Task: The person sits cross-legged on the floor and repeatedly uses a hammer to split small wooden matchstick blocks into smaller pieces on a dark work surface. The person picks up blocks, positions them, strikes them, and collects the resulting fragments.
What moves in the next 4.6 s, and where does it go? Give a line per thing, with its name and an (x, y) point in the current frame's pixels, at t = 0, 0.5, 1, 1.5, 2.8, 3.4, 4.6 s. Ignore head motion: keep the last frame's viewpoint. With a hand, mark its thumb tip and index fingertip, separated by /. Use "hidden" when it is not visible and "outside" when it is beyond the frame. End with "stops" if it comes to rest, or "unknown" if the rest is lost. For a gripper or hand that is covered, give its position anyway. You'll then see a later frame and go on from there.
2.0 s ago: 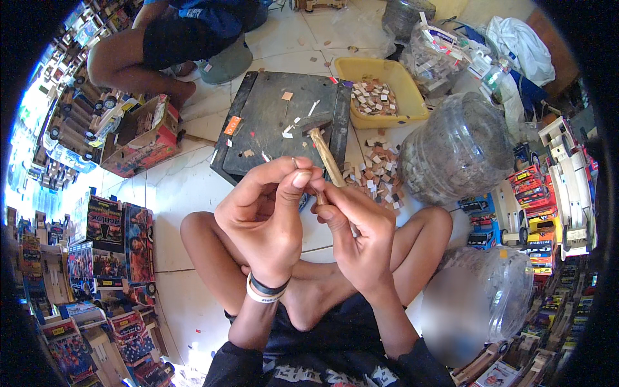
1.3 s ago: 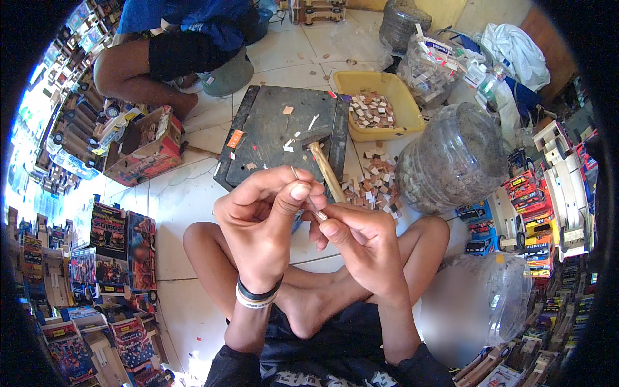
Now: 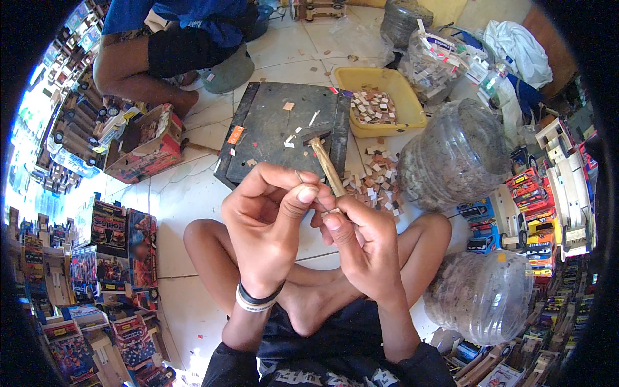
wooden-handled hammer: (339, 192) (339, 192) (341, 196) (358, 152) (349, 171) (350, 164) (355, 163)
thin metal nail: (312, 192) (317, 194) (303, 144) stops
small square wooden piece: (331, 213) (333, 210) (306, 151) stops
left hand: (311, 186)/(307, 182) (312, 182)/(305, 182) (298, 142)/(302, 142) stops
right hand: (324, 215)/(325, 225) (326, 211)/(326, 219) (346, 189)/(374, 154) (392, 233)/(391, 194) (398, 223)/(383, 185) (400, 213)/(385, 175) (410, 216)/(392, 182)

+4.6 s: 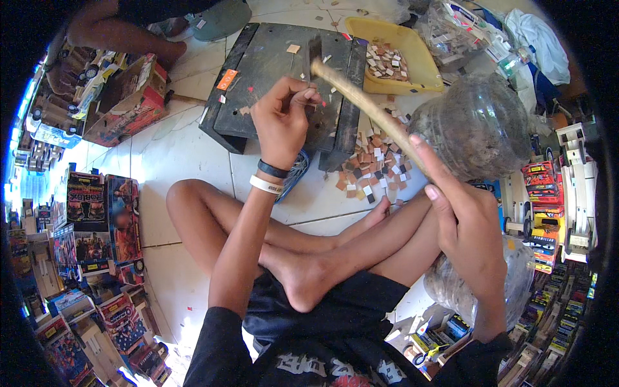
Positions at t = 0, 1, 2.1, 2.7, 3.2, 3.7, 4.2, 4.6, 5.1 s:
wooden-handled hammer: (381, 118) (379, 129) (338, 173) stops
small bunch of brown wooden squares: hidden hidden hidden hidden hidden (359, 170) (348, 178) (357, 174) (358, 169)
left hand: (308, 89)/(310, 92) (308, 92)/(311, 94) (306, 39)/(303, 35) (311, 204)/(312, 204) (351, 171)/(357, 155) (354, 158)/(364, 159) (344, 164)/(353, 166) (346, 157)/(362, 157) (351, 154)/(365, 153)
right hand: (439, 190)/(423, 148) (433, 195)/(417, 153) (366, 209)/(369, 183) (370, 166)/(369, 146) (369, 167)/(368, 153) (377, 165)/(379, 153) (374, 155)/(373, 144) (367, 166)/(365, 154) (379, 159)/(377, 152)

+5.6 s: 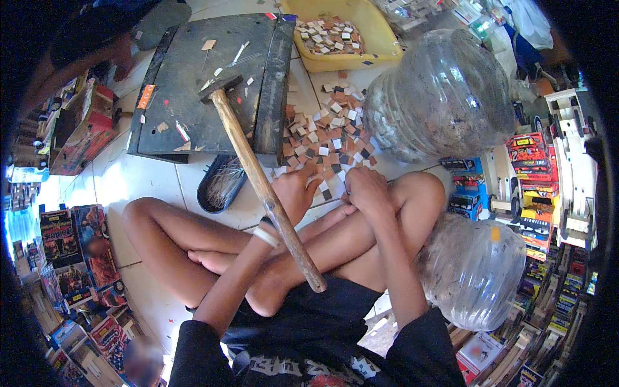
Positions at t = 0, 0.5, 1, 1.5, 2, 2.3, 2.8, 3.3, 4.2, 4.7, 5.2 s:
small bunch of brown wooden squares: (302, 182) (314, 181) (313, 153) (310, 162) (310, 170) (215, 225) (190, 74) (183, 79) stops
few wooden squares: hidden hidden hidden hidden (335, 133) (328, 138) (337, 138) (337, 156) (197, 66) stops
left hand: (318, 180)/(312, 175) (320, 174)/(319, 168) (319, 132)/(321, 145) (319, 156)/(315, 150) (300, 147)/(312, 159) (213, 201)/(224, 214) (205, 60)/(203, 55) (188, 210)/(204, 211) (283, 201)/(285, 191) (320, 142)/(324, 129) (320, 128)/(319, 124)
right hand: (349, 191)/(353, 186) (347, 160)/(348, 154) (337, 163)/(339, 149) (336, 154)/(332, 137) (336, 140)/(330, 126) (326, 141)/(324, 131) (331, 137)/(333, 129) (345, 152)/(332, 139) (351, 138)/(352, 119) (347, 128)/(350, 123) (342, 120)/(346, 105)

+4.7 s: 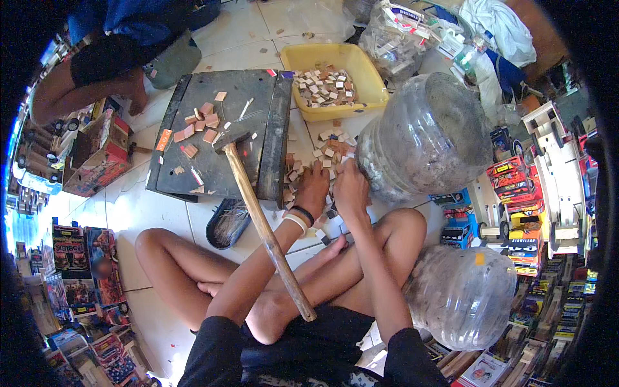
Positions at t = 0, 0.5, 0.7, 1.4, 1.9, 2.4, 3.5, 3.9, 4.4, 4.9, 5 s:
handful of brown and white wooden squares: hidden (314, 176) (312, 163) (315, 174) (306, 173) (308, 181) (321, 151) (323, 161) (315, 165) stops
handful of wooden squares: hidden hidden hidden hidden (330, 152) (346, 135) (348, 187) (349, 197) (350, 185) (348, 175) (347, 174)
left hand: (318, 187)/(321, 175) (317, 174)/(316, 170) (310, 166)/(310, 160) (311, 153)/(322, 157) (308, 167)/(306, 165) (316, 176)/(313, 169) (334, 150)/(328, 141) (332, 160)/(331, 149) (323, 163)/(317, 159) (315, 159)/(321, 166) (318, 156)/(321, 161)
right hand: (342, 173)/(344, 168) (337, 166)/(340, 152) (330, 148)/(333, 138) (325, 161)/(322, 158) (327, 155)/(323, 147) (342, 131)/(338, 123) (350, 179)/(348, 178) (352, 193)/(356, 180) (345, 179)/(355, 159) (345, 174)/(347, 168) (346, 172)/(349, 167)

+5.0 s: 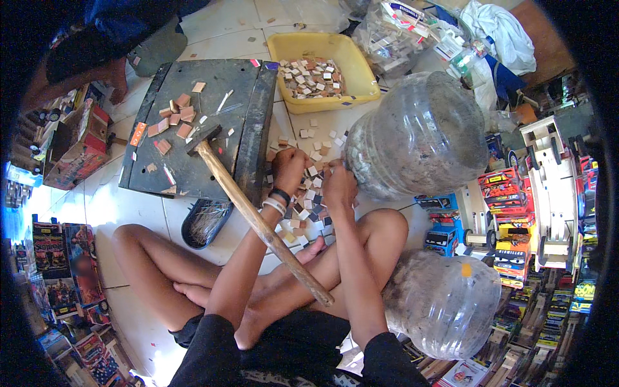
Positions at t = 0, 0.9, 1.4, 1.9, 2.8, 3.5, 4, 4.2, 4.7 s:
handful of brown and white wooden squares: (295, 163) (290, 187) (283, 224) (323, 179) (312, 192) (277, 210) (283, 199) (275, 212) (272, 208)
handful of wooden squares: (331, 172) (343, 191) (341, 192) (345, 190) (347, 201) (330, 189) (325, 202) (312, 199) (329, 193)
left hand: (301, 152)/(304, 157) (291, 173)/(300, 180) (297, 221)/(296, 215) (332, 181)/(332, 178) (301, 160)/(309, 178) (283, 216)/(283, 199) (293, 192)/(292, 191) (283, 206)/(284, 215) (276, 211)/(274, 202)
right hand: (330, 170)/(333, 165) (342, 184)/(347, 175) (334, 196)/(345, 178) (340, 186)/(341, 180) (357, 176)/(349, 188) (329, 180)/(334, 181) (320, 194)/(317, 192) (304, 195)/(306, 189) (330, 179)/(323, 187)

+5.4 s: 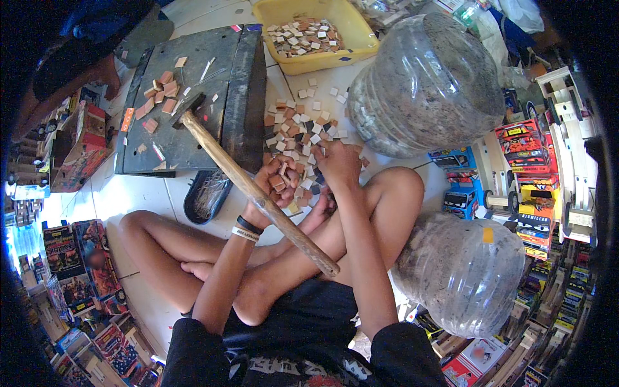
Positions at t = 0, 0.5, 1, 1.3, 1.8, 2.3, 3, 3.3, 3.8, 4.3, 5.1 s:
handful of brown and white wooden squares: (279, 182) (284, 173) (289, 166) (290, 157) (272, 210) (293, 195) (303, 200) (290, 186) (298, 177) (308, 186) (292, 183)
handful of wooden squares: (329, 157) (327, 151) (355, 156) (366, 158) (341, 179) (345, 170) (342, 185) (344, 185) (347, 178) (342, 166) (358, 158)
left hand: (274, 157)/(288, 169) (294, 168)/(289, 162) (304, 166)/(298, 158) (306, 149)/(300, 149) (290, 202)/(287, 210) (330, 215)/(311, 184) (329, 212)/(313, 201) (305, 188)/(302, 185) (308, 175)/(305, 170) (326, 199)/(312, 179) (311, 181)/(301, 181)
right hand: (315, 151)/(319, 147) (316, 151)/(317, 146) (356, 133)/(348, 138) (379, 130)/(373, 149) (326, 177)/(335, 185) (339, 166)/(336, 166) (335, 186)/(336, 171) (337, 180)/(343, 167) (338, 173)/(348, 162) (336, 151)/(330, 154) (367, 134)/(356, 128)

